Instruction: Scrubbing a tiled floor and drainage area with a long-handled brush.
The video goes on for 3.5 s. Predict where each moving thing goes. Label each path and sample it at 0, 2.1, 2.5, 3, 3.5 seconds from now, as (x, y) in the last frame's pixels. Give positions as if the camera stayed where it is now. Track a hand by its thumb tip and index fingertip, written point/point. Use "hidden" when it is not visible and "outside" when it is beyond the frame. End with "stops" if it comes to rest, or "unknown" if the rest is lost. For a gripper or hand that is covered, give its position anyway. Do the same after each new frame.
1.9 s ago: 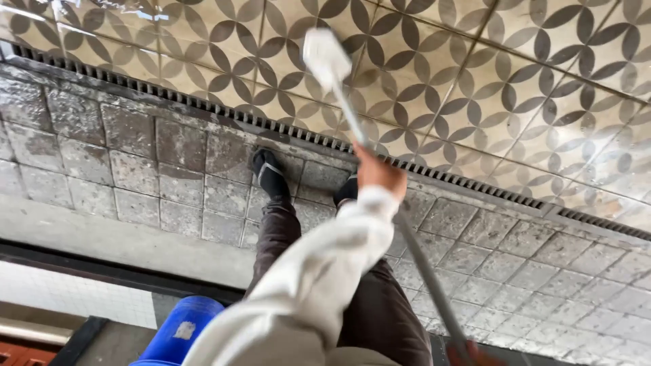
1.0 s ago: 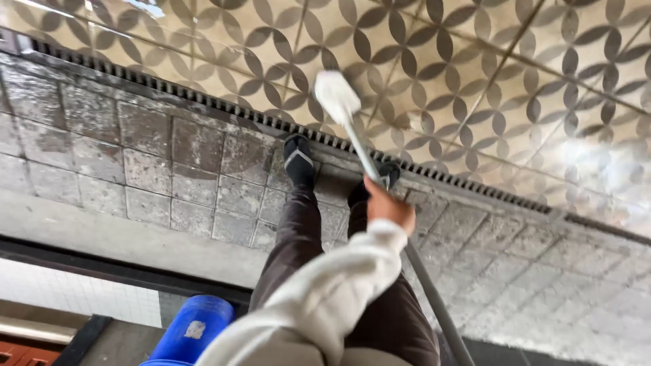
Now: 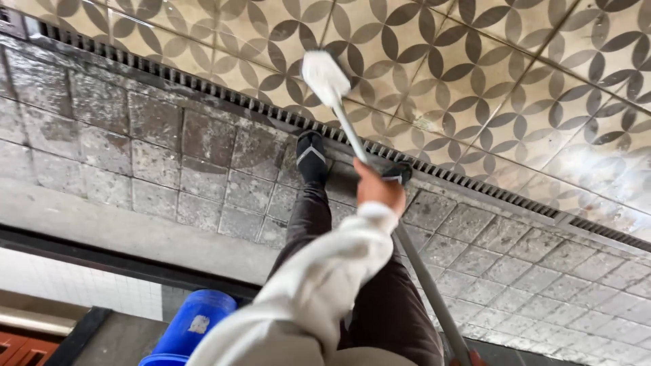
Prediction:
long-handled scrub brush with white head and grey pole: (380, 191) (346, 137) (326, 143) (321, 137) (307, 132)
left hand: (389, 175)/(356, 150) (334, 109)/(307, 84) (332, 117)/(306, 96) (324, 118)/(298, 96) (307, 107)/(283, 89)

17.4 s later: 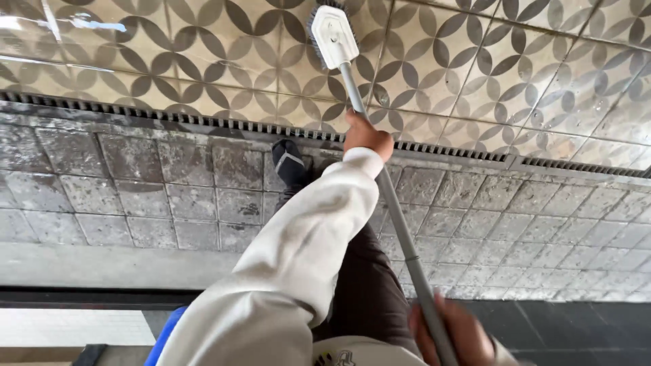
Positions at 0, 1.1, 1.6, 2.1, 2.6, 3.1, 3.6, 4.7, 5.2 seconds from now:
long-handled scrub brush with white head and grey pole: (384, 178) (350, 139) (352, 208) (422, 303) outside (367, 351) (386, 314) outside (77, 341)
left hand: (378, 138)/(349, 112) (357, 135)/(326, 89) (355, 170)/(332, 132) (275, 256)/(265, 229) outside outside/(315, 358) outside/(353, 341) unknown

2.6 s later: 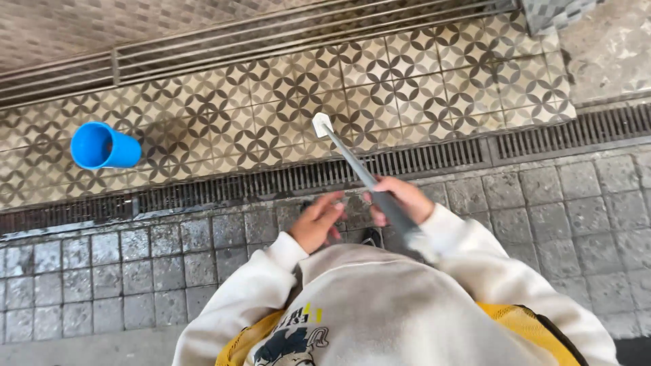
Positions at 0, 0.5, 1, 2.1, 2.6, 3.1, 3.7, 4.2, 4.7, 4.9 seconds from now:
long-handled scrub brush with white head and grey pole: (360, 171) (308, 155) (306, 128) (245, 72) (164, 92) (148, 69) (158, 66) (156, 48) (152, 41) (160, 48)
left hand: (334, 209)/(333, 193) (289, 209)/(288, 185) (285, 152)/(298, 152) (180, 114)/(180, 90) outside (11, 109)/outside outside (0, 65)/outside outside (20, 60)/(7, 67)
right hand: (376, 190)/(364, 189) (321, 175)/(305, 143) (296, 143)/(299, 135) (250, 107)/(264, 100) (190, 133)/(195, 130) (185, 111)/(191, 107) (196, 107)/(202, 104) (193, 94)/(203, 90) (183, 92)/(196, 88) (189, 96)/(201, 92)

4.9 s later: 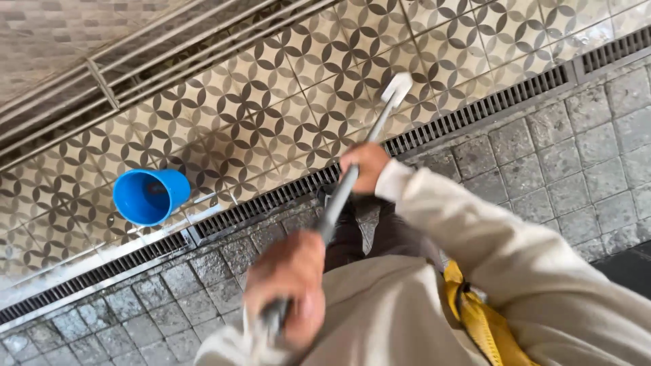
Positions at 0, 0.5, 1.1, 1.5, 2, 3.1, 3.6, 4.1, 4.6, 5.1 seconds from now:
long-handled scrub brush with white head and grey pole: (355, 168) (370, 145) (398, 142) (423, 120) (438, 123) (456, 175) (445, 162) (443, 155) (447, 137) (455, 125)
left hand: (341, 305)/(328, 314) (392, 283)/(380, 287) (439, 288)/(417, 288) (523, 268)/(502, 272) (579, 269)/(554, 274) (582, 338)/(553, 338) (547, 326)/(534, 326) (545, 318)/(532, 323) (559, 304)/(539, 309) (573, 282)/(555, 289)
right hand: (344, 178)/(356, 172) (350, 166)/(364, 157) (370, 164)/(380, 157) (387, 148)/(400, 137) (394, 148)/(411, 141) (409, 179)/(425, 175) (407, 166)/(425, 164) (401, 156)/(418, 157) (404, 149)/(422, 146) (409, 145)/(424, 141)

